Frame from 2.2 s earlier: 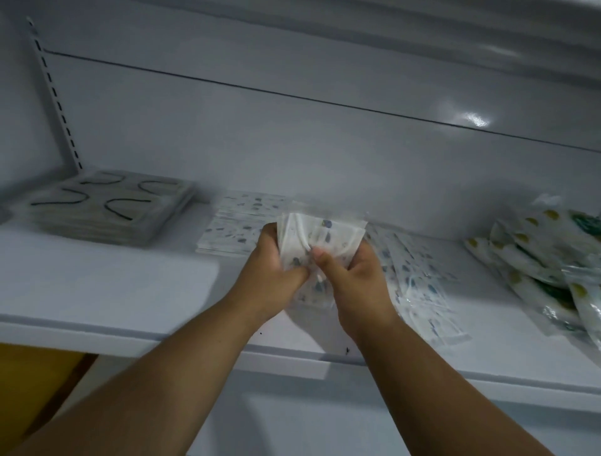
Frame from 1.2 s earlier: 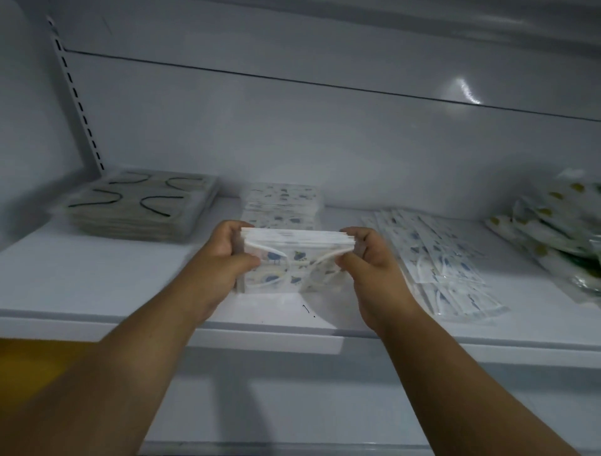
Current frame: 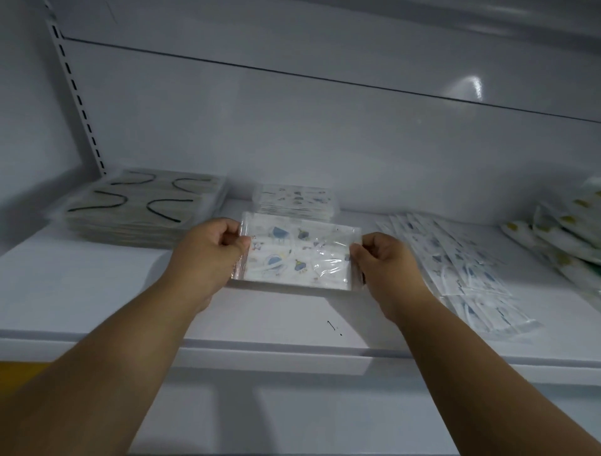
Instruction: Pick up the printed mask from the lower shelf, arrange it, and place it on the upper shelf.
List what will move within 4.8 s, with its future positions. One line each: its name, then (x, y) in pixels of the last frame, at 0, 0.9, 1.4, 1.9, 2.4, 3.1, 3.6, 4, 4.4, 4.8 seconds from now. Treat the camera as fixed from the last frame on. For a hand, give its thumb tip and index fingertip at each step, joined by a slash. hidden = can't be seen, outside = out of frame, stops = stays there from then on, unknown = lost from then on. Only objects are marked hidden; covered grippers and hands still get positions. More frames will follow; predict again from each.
bunch of wrapped printed masks: (298, 253) (295, 224) (287, 222) stops
bunch of wrapped printed masks: (453, 261) (453, 261) (453, 261) (453, 261) (454, 264) (453, 260) (463, 219) (480, 200) (459, 196) (505, 154)
left hand: (245, 239)/(249, 238) (253, 223)/(253, 222) (315, 228)/(325, 220) (433, 265)/(422, 262) (442, 234)/(422, 246) (448, 243)/(430, 221) (458, 206)/(446, 176) (469, 195)/(452, 166) (450, 195)/(430, 183) (488, 184)/(452, 163)
right hand: (356, 245)/(354, 254) (339, 224)/(332, 229) (375, 200)/(369, 205) (461, 227)/(459, 224) (467, 255)/(457, 258) (479, 227)/(453, 231) (473, 207)/(454, 210) (490, 185)/(476, 176) (466, 186)/(466, 174) (508, 155)/(516, 143)

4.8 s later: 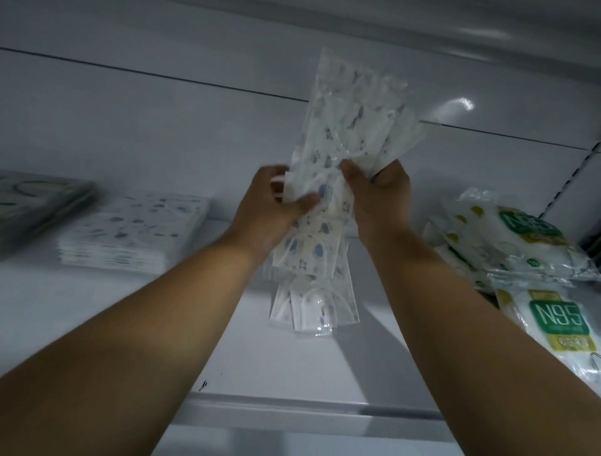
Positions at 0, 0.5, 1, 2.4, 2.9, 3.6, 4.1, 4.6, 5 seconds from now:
bunch of wrapped printed masks: (336, 160) (345, 155) (311, 202) (260, 229) (132, 281) (134, 284) (144, 284) (126, 248) (150, 228)
left hand: (320, 194)/(293, 169) (301, 195)/(288, 184) (292, 224)/(272, 200) (210, 253)/(215, 238) (70, 268)/(71, 258) (47, 276)/(44, 270) (51, 276)/(45, 277) (17, 229)/(36, 222) (67, 214)/(87, 214)
right hand: (345, 161)/(354, 149) (352, 162)/(356, 154) (311, 218)/(319, 198) (256, 247)/(268, 220) (169, 285)/(180, 266) (197, 282)/(177, 278) (201, 282)/(189, 298) (177, 235)/(169, 239) (185, 219)/(186, 225)

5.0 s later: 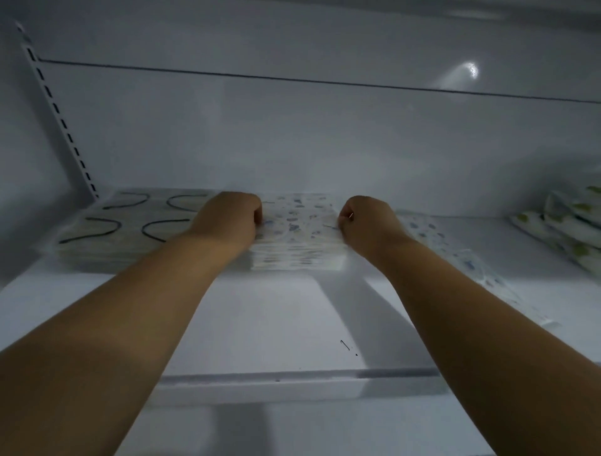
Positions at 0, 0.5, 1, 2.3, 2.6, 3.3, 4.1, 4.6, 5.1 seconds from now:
bunch of wrapped printed masks: (298, 228) (299, 225) (282, 225) stops
bunch of wrapped printed masks: (465, 263) (465, 263) hidden (447, 262) (439, 254) (477, 220) (491, 227) (469, 266) (453, 250)
left hand: (245, 224)/(257, 222) (252, 217)/(263, 219) (335, 215)/(345, 218) (453, 239)/(421, 192) (437, 229)/(403, 211) (476, 220)/(465, 196) (448, 251)/(462, 243) (432, 273)/(429, 269) (390, 250)/(410, 247)
right hand: (351, 217)/(345, 222) (345, 213)/(347, 220) (380, 188)/(379, 201) (476, 221)/(470, 207) (466, 229)/(473, 232) (494, 225)/(489, 205) (524, 235)/(518, 215) (509, 260)/(503, 264) (485, 236)/(491, 233)

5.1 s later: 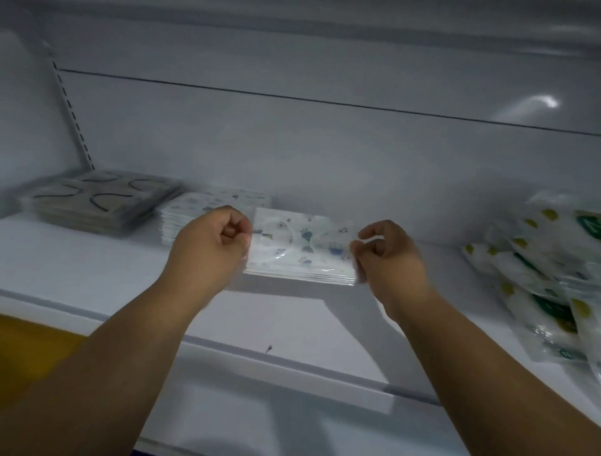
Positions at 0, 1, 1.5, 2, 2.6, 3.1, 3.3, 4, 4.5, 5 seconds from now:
bunch of wrapped printed masks: (303, 247) (230, 189) (228, 190) (205, 183) (205, 183) hidden hidden hidden hidden hidden
single wrapped printed mask: hidden hidden hidden (148, 191) (148, 186) (144, 170) (152, 155) (190, 175) (182, 174) (182, 174)
left hand: (242, 236)/(252, 234) (203, 192)/(211, 190) (199, 190)/(204, 190) (185, 210)/(184, 196) (181, 194)/(180, 178) (186, 178)/(174, 195) (186, 166)/(180, 171) (203, 183)/(212, 177) (217, 191)/(225, 192) (190, 205)/(180, 192)
right hand: (356, 244)/(360, 241) (269, 200)/(268, 197) (267, 196)/(269, 197) (227, 215)/(256, 205) (253, 202)/(261, 194) (262, 174)/(259, 184) (268, 171)/(264, 166) (263, 188)/(276, 178) (239, 193)/(246, 201) (238, 210)/(264, 203)

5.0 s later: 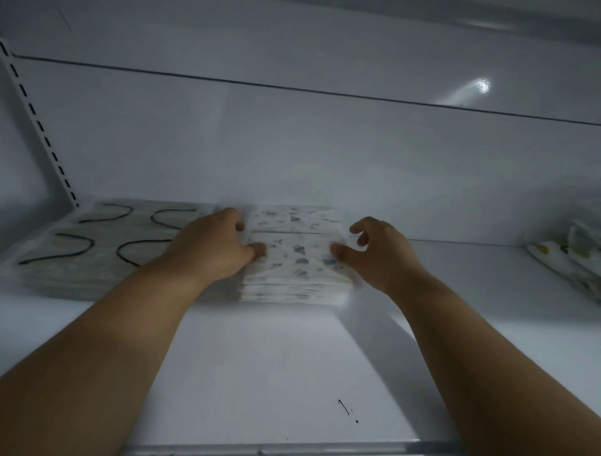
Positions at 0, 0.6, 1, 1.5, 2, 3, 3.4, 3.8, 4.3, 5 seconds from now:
single wrapped printed mask: (300, 258) (303, 241) (300, 237) (300, 217) (308, 218) (297, 218) stops
left hand: (268, 245)/(240, 226) (249, 214)/(243, 203) (252, 231)/(252, 225) (246, 196)/(256, 202) (288, 205)/(291, 207) (306, 245)/(292, 228) (251, 232)/(256, 237) (278, 252)/(263, 237) (280, 281)/(260, 235) (274, 302)/(255, 235)
right hand: (332, 244)/(352, 229) (361, 225)/(359, 210) (355, 223)/(349, 221) (359, 226)/(347, 221) (337, 245)/(337, 240) (302, 235)/(303, 223) (355, 234)/(341, 248) (303, 280)/(331, 245) (311, 286)/(348, 238) (318, 299)/(359, 231)

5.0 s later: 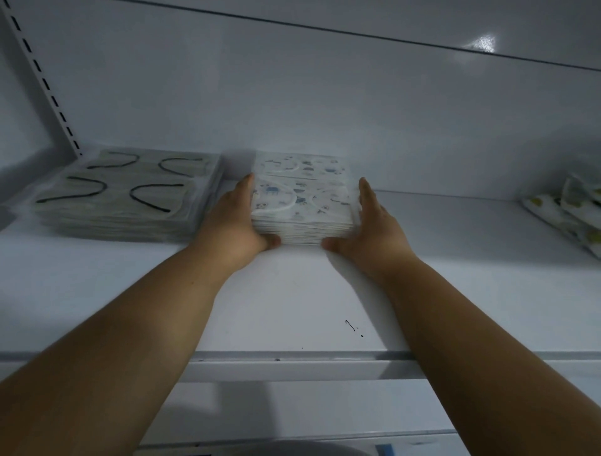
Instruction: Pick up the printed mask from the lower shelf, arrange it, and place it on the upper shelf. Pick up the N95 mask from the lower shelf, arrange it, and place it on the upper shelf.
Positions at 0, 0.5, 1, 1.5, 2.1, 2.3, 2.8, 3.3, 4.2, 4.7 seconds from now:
green and white N95 mask pack: hidden hidden hidden hidden outside outside outside outside (532, 232) (522, 209)
left hand: (283, 242)/(264, 180) (291, 218)/(258, 159) (292, 184)/(297, 173) (297, 176)/(298, 166) (429, 207)/(430, 185) (506, 234)/(505, 211) outside outside (491, 181)/(479, 185) (464, 164)/(467, 176)
right hand: (324, 241)/(364, 177) (326, 204)/(363, 174) (314, 190)/(316, 181) (327, 174)/(327, 161) (454, 145)/(456, 121) (547, 163)/(548, 139) outside outside (557, 174)/(551, 188) (571, 236)/(555, 246)

